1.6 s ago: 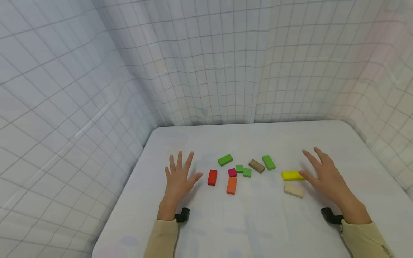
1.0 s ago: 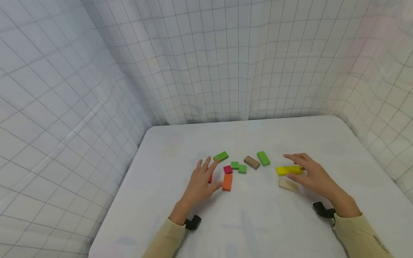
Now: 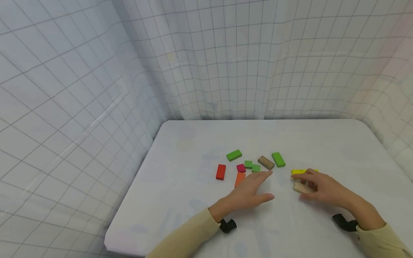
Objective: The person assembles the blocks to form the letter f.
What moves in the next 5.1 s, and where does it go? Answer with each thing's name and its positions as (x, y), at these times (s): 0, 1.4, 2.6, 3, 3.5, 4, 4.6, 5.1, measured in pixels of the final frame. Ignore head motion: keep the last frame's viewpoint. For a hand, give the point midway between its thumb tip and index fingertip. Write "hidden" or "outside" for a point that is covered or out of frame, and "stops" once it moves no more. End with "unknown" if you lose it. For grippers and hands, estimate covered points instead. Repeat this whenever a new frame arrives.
light wooden block: (301, 188) (297, 191) (274, 191) (271, 191) stops
left hand: (266, 183) (279, 193) (263, 193) stops
right hand: (288, 186) (289, 192) (267, 193) (264, 194) (264, 194) (263, 195) (269, 188) (282, 175)

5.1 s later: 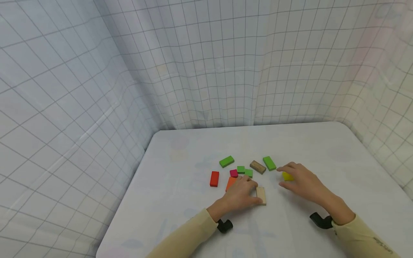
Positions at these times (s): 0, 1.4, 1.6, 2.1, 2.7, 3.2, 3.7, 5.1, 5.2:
long yellow block: (288, 176) (294, 176) (293, 176) (294, 176) (295, 179) (294, 182) (291, 183) (269, 182) (268, 182)
right hand: (272, 177) (285, 175) (285, 175) (286, 176) (287, 177) (284, 177) (280, 176) (260, 175) (259, 175)

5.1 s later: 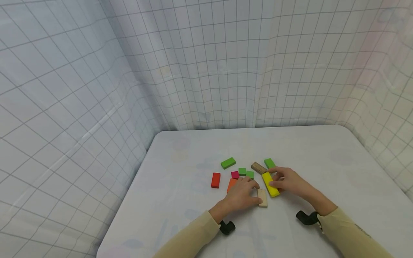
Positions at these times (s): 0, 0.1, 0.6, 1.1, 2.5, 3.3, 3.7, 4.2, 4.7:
long yellow block: (270, 184) (269, 184) (265, 180) (264, 178) (260, 178) stops
right hand: (261, 177) (260, 176) (257, 173) (256, 170) (255, 177) (256, 178) (256, 176) (257, 162) (253, 158)

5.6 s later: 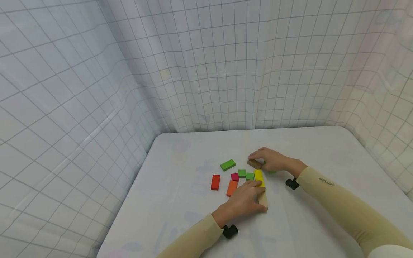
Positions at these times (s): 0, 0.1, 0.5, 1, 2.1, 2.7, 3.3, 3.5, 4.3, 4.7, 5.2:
right hand: (249, 162) (248, 163) (248, 162) (250, 162) (249, 164) (249, 163) (249, 164) (249, 164) (249, 163) (252, 159) (258, 160)

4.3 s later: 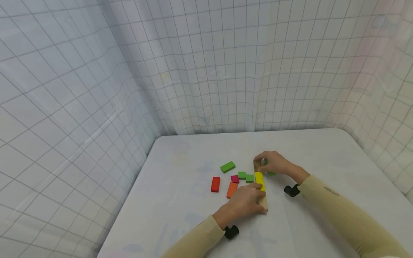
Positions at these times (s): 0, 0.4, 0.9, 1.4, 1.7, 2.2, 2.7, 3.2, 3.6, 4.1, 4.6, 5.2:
green rectangular block: (271, 173) (271, 173) (271, 173) (269, 166) stops
right hand: (249, 164) (252, 160) (258, 161) (259, 165) (260, 166) (263, 167) (263, 166) (264, 165) (263, 164) stops

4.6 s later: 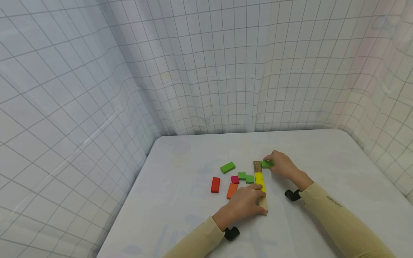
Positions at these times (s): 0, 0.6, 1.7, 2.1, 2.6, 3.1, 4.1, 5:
left hand: (260, 205) (259, 205) (257, 195) (244, 178) (230, 165) (225, 165) stops

